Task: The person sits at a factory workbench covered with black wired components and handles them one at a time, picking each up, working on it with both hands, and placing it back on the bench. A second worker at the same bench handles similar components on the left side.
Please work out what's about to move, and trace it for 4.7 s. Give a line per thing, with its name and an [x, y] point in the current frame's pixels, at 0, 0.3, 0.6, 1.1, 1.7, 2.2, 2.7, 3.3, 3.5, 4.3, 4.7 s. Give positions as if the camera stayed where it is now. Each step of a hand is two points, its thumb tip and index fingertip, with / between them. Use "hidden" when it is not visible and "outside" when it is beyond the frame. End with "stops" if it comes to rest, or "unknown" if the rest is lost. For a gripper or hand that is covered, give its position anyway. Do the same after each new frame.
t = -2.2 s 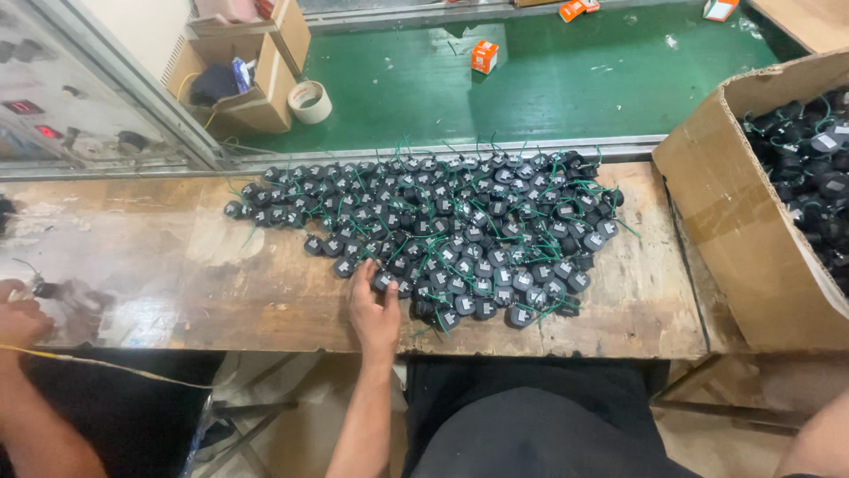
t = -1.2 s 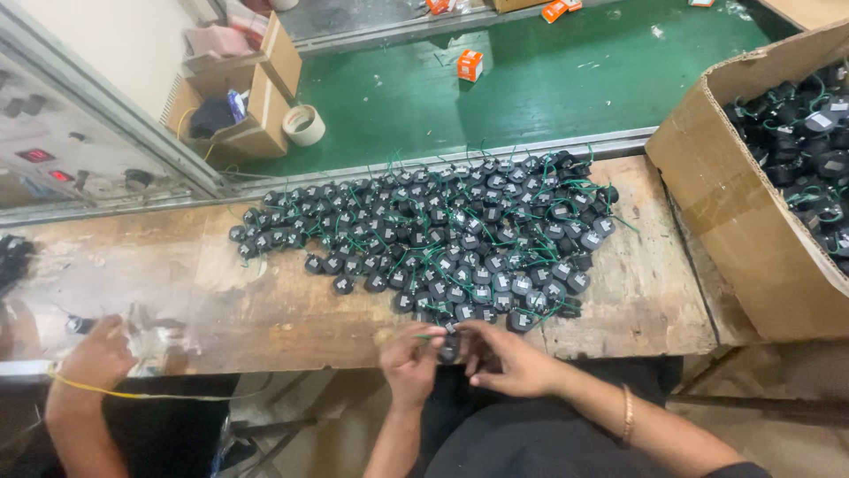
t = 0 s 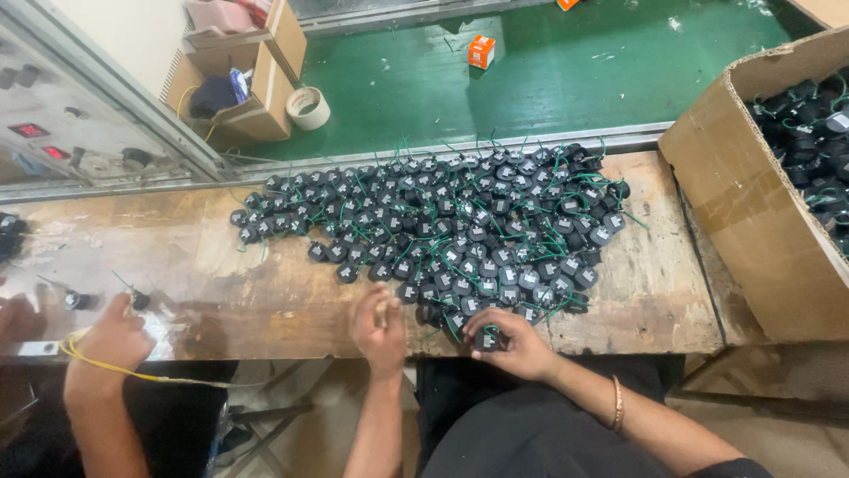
black round component with green wire: [381, 272] [374, 283] [367, 292] [358, 306] [483, 343] [486, 346] [488, 342] [491, 343] [487, 339] hidden hidden
black round component with green wire: [407, 292] [407, 292] [407, 292] [407, 292] [407, 292] [407, 292] [406, 293] [396, 307] [428, 337] [472, 358] [479, 347]
left hand: [404, 297]/[395, 290] [404, 290]/[396, 282] [388, 295]/[384, 283] [357, 299]/[351, 287] [463, 331]/[470, 320] [479, 334]/[463, 336] [407, 296]/[397, 276] [396, 301]/[384, 292] [428, 328]/[422, 320] [471, 346]/[449, 342] [460, 331]/[444, 331]
right hand: [474, 354]/[471, 336] [480, 357]/[462, 338] [476, 358]/[462, 338] [477, 359]/[461, 334] [477, 361]/[469, 328] [475, 362]/[469, 333] [479, 357]/[467, 332] [474, 357]/[463, 342] [477, 368]/[465, 335] [469, 376]/[464, 349] [475, 370]/[469, 343]

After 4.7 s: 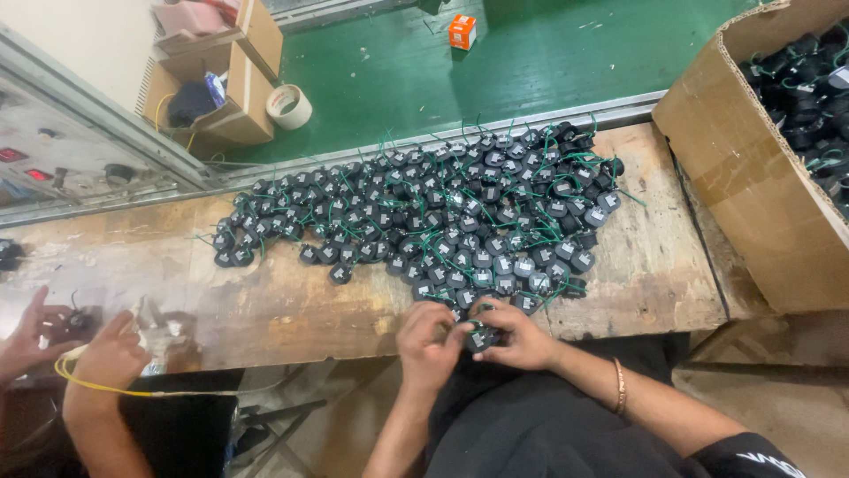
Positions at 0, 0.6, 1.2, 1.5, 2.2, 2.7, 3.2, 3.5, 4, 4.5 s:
black round component with green wire: [480, 337] [504, 335] [503, 340] [506, 332] [511, 344] [507, 339] [511, 336] [518, 328] [520, 317] [520, 319]
black round component with green wire: [395, 266] [397, 283] [373, 303] [406, 302] [484, 344] [482, 336] [482, 339] [493, 339] [499, 318] [497, 305]
black round component with green wire: hidden hidden [425, 289] [425, 289] [425, 289] [425, 289] [425, 289] [417, 291] [406, 294] [475, 338]
left hand: [461, 321]/[444, 323] [411, 285]/[399, 268] [385, 295]/[375, 294] [421, 306]/[404, 300] [465, 309]/[470, 302] [476, 333]/[468, 328] [398, 297]/[393, 288] [421, 304]/[430, 292] [392, 291]/[388, 280] [451, 315]/[442, 306]
right hand: [479, 359]/[472, 332] [482, 360]/[490, 339] [478, 360]/[492, 339] [480, 350]/[471, 312] [486, 364]/[475, 335] [481, 356]/[476, 327] [486, 364]/[474, 337] [505, 355]/[481, 341] [509, 336]/[483, 319] [506, 337]/[483, 302]

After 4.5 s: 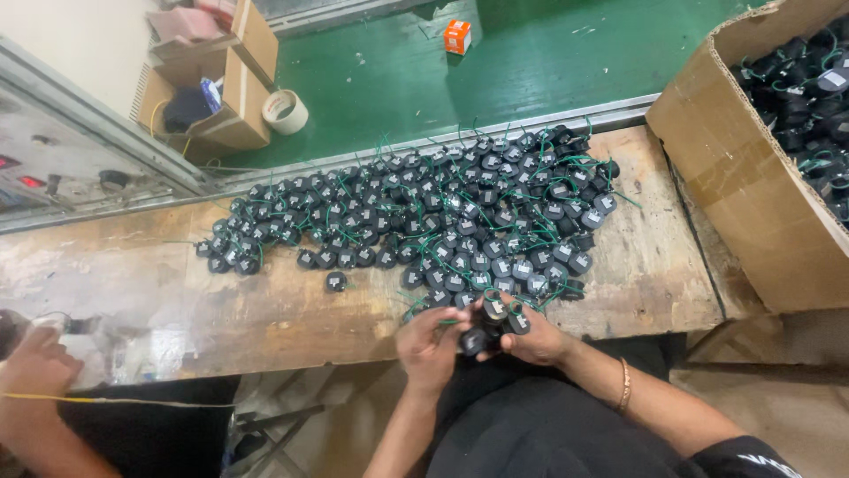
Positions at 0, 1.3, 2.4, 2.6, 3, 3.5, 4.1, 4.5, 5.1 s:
black round component with green wire: [519, 321] [614, 337] hidden hidden hidden hidden hidden hidden hidden
black round component with green wire: [495, 308] [581, 325] hidden hidden hidden hidden hidden hidden hidden
black round component with green wire: [410, 316] [410, 316] [410, 316] [411, 314] [459, 332] [476, 319] [480, 328] [477, 338] [488, 336]
left hand: [449, 318]/[440, 310] [409, 312]/[394, 304] [410, 344]/[398, 332] [403, 334]/[398, 328] [450, 314]/[448, 312] [454, 306]/[450, 306] [467, 320]/[465, 318] [474, 330]/[455, 324] [426, 326]/[409, 305]
right hand: [504, 340]/[481, 306] [582, 344]/[567, 319] [491, 370]/[485, 362] [472, 365]/[461, 354] [476, 358]/[459, 311] [473, 335]/[462, 306] [480, 342]/[467, 313] [472, 352]/[467, 328] [476, 346]/[463, 328]

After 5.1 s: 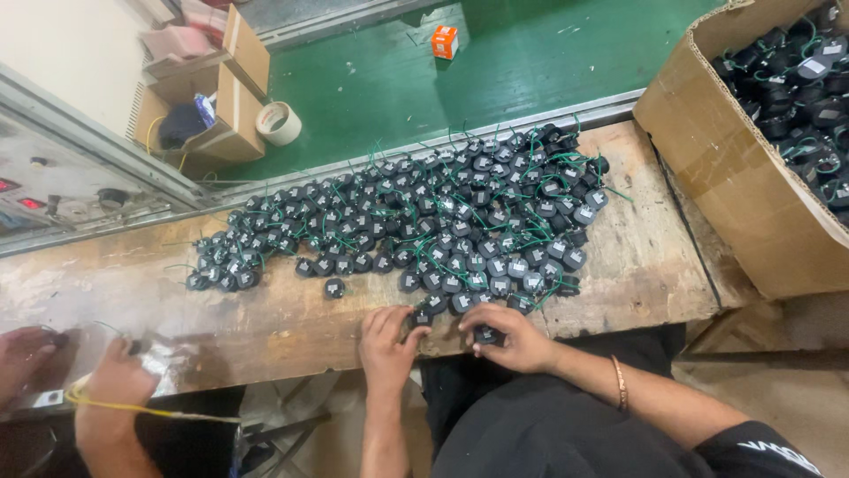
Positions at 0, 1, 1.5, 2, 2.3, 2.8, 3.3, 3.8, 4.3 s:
black round component with green wire: [421, 317] [469, 340] [478, 338] [481, 342] [482, 342] [484, 341] hidden hidden hidden
black round component with green wire: [436, 303] [436, 303] [436, 303] [436, 303] [436, 303] [417, 311] [483, 340] [483, 362] [486, 343]
left hand: [427, 329]/[409, 309] [452, 336]/[449, 328] [415, 331]/[400, 331] [423, 320]/[406, 302] [425, 311]/[421, 297] [428, 317]/[410, 296] [466, 337]/[463, 324] [450, 325]/[456, 318] [480, 331]/[466, 330]
right hand: [477, 347]/[463, 330] [470, 358]/[456, 324] [469, 356]/[461, 332] [473, 350]/[461, 347] [474, 350]/[463, 349] [475, 349]/[465, 347] [479, 362]/[467, 324] [482, 382]/[475, 362] [481, 352]/[474, 333]

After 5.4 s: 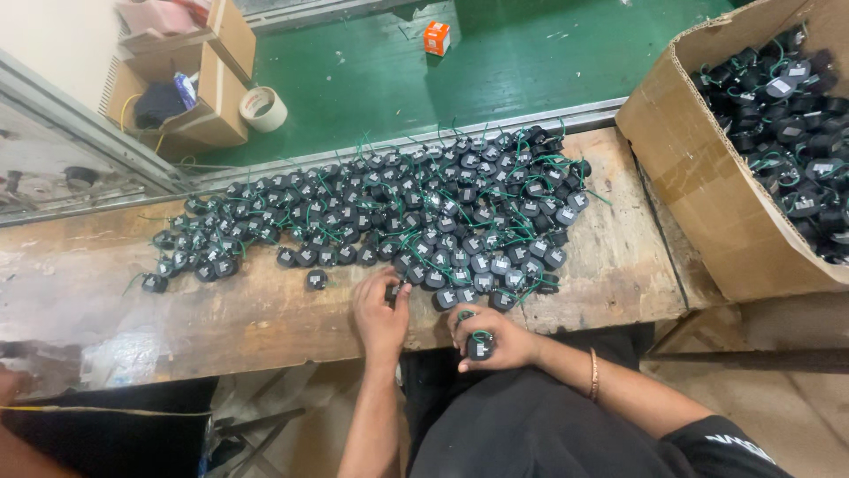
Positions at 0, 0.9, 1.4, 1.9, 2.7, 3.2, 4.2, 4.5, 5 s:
black round component with green wire: [480, 345] [481, 331] [486, 336] [485, 349] outside hidden hidden hidden hidden
black round component with green wire: [394, 292] [405, 299] [464, 332] [457, 351] [816, 153] hidden hidden hidden hidden
black round component with green wire: [446, 299] [446, 299] [446, 299] [446, 299] [417, 304] [406, 306] [463, 326] [464, 339] [470, 337]
left hand: [407, 287]/[395, 278] [400, 299]/[397, 294] [454, 330]/[454, 325] [431, 317]/[423, 316] [421, 301]/[418, 289] [412, 303]/[410, 293] [453, 330]/[451, 324] [452, 326]/[443, 318] [438, 285]/[424, 265]
right hand: [462, 372]/[465, 350] [454, 352]/[446, 322] [459, 353]/[453, 321] [463, 371]/[453, 339] [737, 156]/[822, 108] [556, 290]/[554, 282] [456, 344]/[449, 321] [458, 355]/[452, 334] [470, 347]/[449, 334]

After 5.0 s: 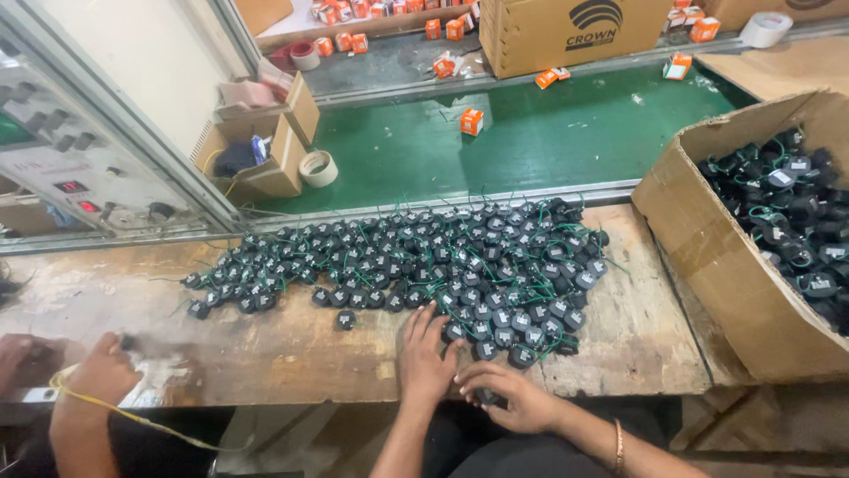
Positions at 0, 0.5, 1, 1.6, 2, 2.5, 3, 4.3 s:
black round component with green wire: hidden [415, 339] [483, 385] [471, 389] [489, 399] [492, 390] [496, 383] hidden
black round component with green wire: hidden hidden hidden hidden hidden [438, 332] [429, 333] [489, 385]
left hand: [457, 342]/[445, 321] [417, 338]/[404, 330] [474, 371]/[476, 360] [473, 378]/[457, 375] [445, 339]/[436, 334] [446, 335]/[438, 317] [427, 330]/[398, 302] [488, 375]/[471, 370]
right hand: [485, 410]/[465, 393] [480, 406]/[462, 368] [478, 399]/[465, 368] [471, 407]/[468, 380] [483, 418]/[471, 394] [484, 399]/[470, 396] [485, 391]/[474, 386] [483, 409]/[482, 374]

